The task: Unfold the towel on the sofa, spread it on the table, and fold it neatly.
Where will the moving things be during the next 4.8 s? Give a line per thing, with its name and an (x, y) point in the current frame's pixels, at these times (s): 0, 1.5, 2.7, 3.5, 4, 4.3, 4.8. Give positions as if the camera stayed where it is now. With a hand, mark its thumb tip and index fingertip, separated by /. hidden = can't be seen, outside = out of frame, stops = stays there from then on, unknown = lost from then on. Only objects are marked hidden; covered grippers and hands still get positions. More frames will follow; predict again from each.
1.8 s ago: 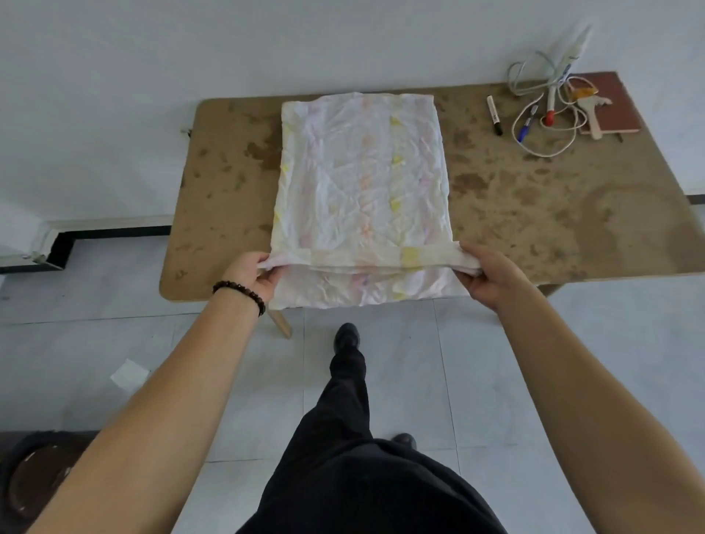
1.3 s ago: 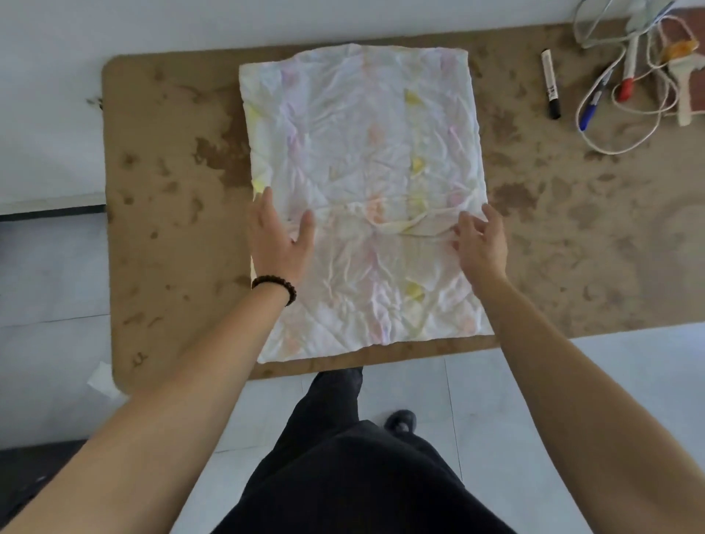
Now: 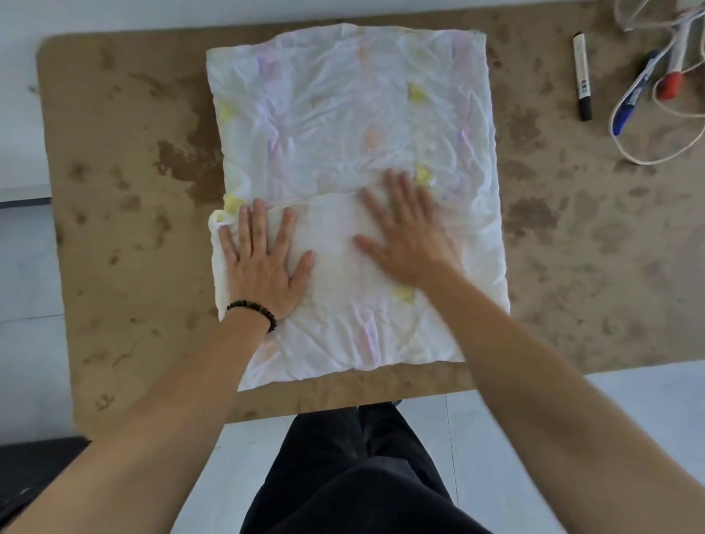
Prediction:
white towel with pastel stripes: (358, 204) (382, 270) (368, 233) (352, 232) (358, 232) (357, 232) (362, 237)
left hand: (306, 252)/(283, 211) (304, 414)/(319, 387) (232, 154)/(224, 135) (287, 212)/(266, 173) (286, 192)/(255, 161) (301, 259)/(268, 223) (383, 262)/(357, 208)
right hand: (362, 237)/(369, 192) (498, 389)/(485, 360) (478, 133)/(488, 150) (369, 197)/(384, 157) (415, 162)/(437, 125) (389, 242)/(407, 195) (465, 241)/(520, 219)

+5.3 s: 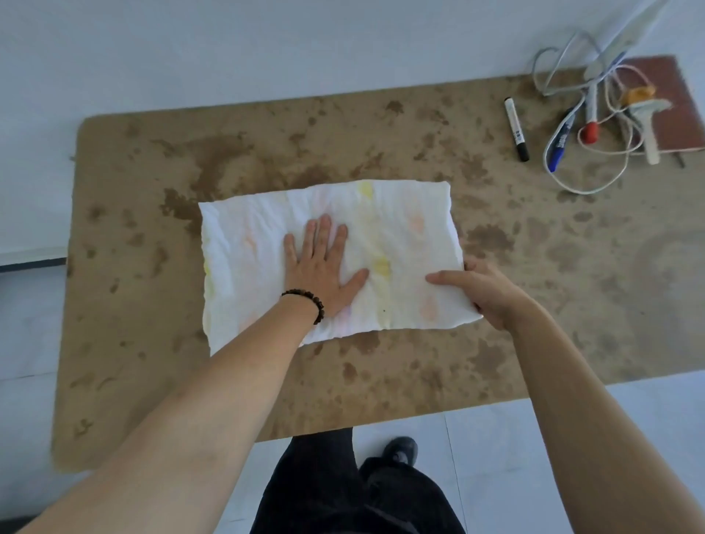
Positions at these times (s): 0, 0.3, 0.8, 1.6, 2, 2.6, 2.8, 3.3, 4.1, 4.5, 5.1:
white towel with pastel stripes: (336, 262) (323, 267) (259, 269) (264, 264) (262, 265) (266, 268) (260, 270) (238, 476) hidden hidden hidden
left hand: (364, 266)/(339, 224) (272, 286)/(246, 252) (170, 289)/(191, 292) (240, 238)/(216, 210) (241, 236)/(214, 207) (239, 256)/(219, 257) (226, 260)/(210, 260) outside unknown
right hand: (426, 279)/(426, 268) (402, 251)/(396, 230) (202, 328)/(214, 295) (270, 250)/(278, 206) (268, 250)/(276, 205) (281, 255)/(313, 236) (280, 255)/(303, 234) (299, 419)/(302, 291) unknown

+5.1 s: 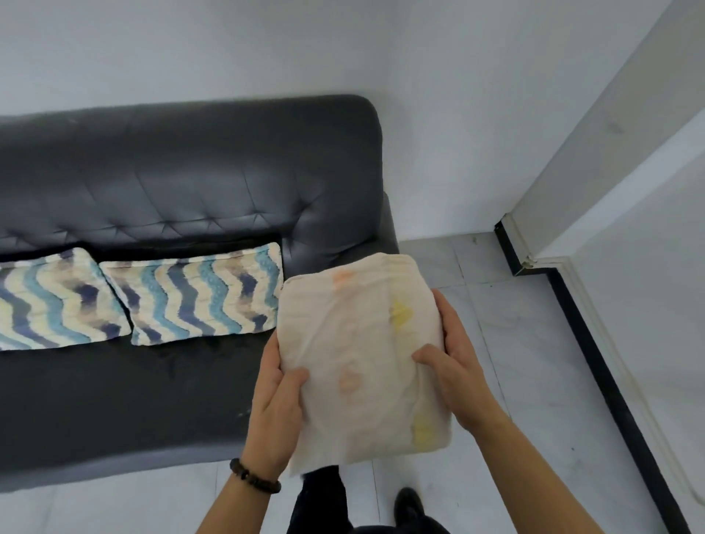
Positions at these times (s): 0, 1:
white towel with pastel stripes: (362, 359) (377, 266)
left hand: (304, 370)/(295, 319) (357, 273)/(331, 276)
right hand: (417, 356)/(427, 291) (406, 269)/(423, 265)

